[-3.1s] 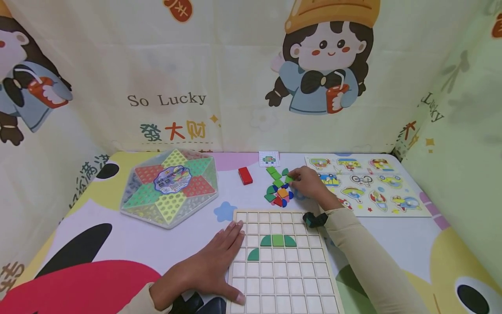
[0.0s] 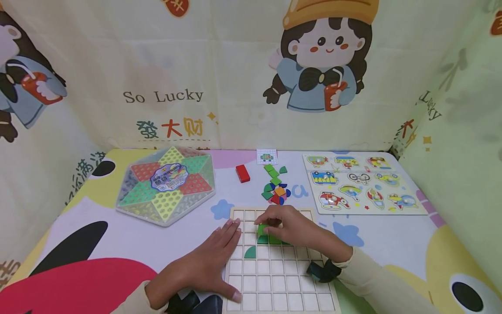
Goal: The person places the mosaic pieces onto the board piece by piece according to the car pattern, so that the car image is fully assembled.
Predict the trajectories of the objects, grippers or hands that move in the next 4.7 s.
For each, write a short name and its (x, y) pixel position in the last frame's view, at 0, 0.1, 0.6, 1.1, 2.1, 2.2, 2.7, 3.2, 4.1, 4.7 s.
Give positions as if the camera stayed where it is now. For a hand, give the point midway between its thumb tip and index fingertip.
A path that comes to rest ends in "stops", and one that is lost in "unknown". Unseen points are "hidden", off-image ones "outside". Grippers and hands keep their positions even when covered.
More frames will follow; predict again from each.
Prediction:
light green square tile: (261, 229) (261, 232) (260, 246) (261, 252) stops
right hand: (259, 230) (258, 233) (260, 245) (258, 253) (259, 252) (258, 251) (262, 235) (271, 216) (284, 188) (279, 190)

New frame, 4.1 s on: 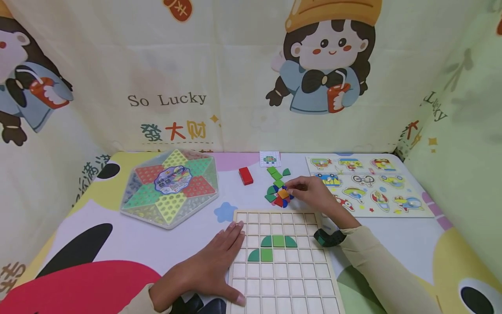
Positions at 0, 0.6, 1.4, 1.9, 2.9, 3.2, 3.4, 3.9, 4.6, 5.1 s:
orange square tile: (283, 194) (283, 194) (285, 196) (289, 190) (287, 206) (289, 204) (290, 212) (284, 231) (278, 253) (279, 255)
right hand: (288, 190) (282, 192) (285, 198) (288, 190) (287, 205) (290, 204) (291, 211) (282, 231) (275, 255) (276, 256)

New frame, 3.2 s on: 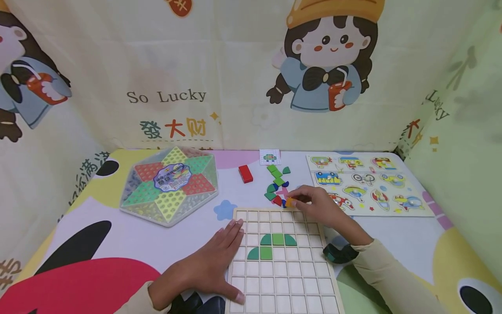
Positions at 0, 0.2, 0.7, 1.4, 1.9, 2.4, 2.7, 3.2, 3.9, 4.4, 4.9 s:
orange square tile: (289, 202) (290, 210) (284, 230) (278, 252) stops
right hand: (290, 203) (291, 210) (283, 230) (275, 254) (276, 255) (275, 253) (275, 248) (278, 232) (282, 203) (279, 197) (278, 199)

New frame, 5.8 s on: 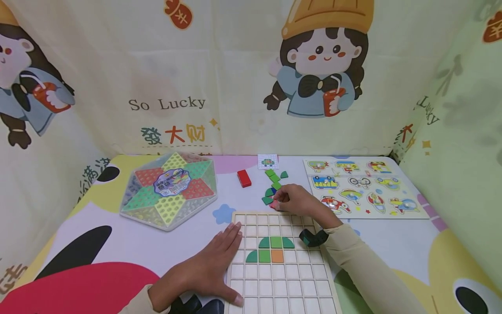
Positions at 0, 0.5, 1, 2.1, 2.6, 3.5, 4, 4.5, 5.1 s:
red square tile: (275, 204) (276, 200) (279, 197) (287, 217) (288, 229) (289, 255) stops
right hand: (275, 205) (276, 202) (278, 199) (286, 218) (287, 231) (286, 258) (287, 257) (284, 255) (274, 227)

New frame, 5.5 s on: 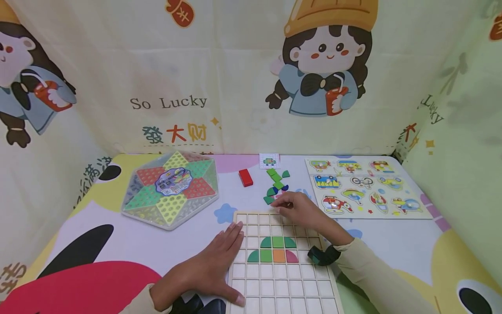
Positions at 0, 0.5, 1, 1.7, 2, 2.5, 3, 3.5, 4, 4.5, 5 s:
dark green quarter-circle tile: (268, 200) (268, 200) (267, 200) (267, 199) (271, 202) (282, 205) (288, 223) (294, 240) (300, 251) (302, 255) (303, 256)
right hand: (275, 210) (273, 201) (267, 198) (265, 202) (269, 203) (280, 204) (286, 224) (292, 242) (301, 256) stops

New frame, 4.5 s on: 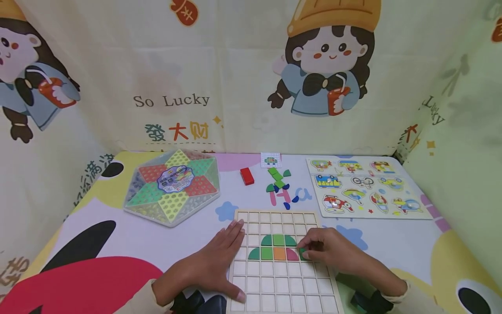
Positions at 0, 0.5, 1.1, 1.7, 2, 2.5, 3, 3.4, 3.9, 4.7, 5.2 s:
right hand: (301, 256) (300, 256) (300, 256) (297, 246) (292, 232) (287, 210) (278, 195) (269, 189) (267, 191) (265, 190) (268, 181)

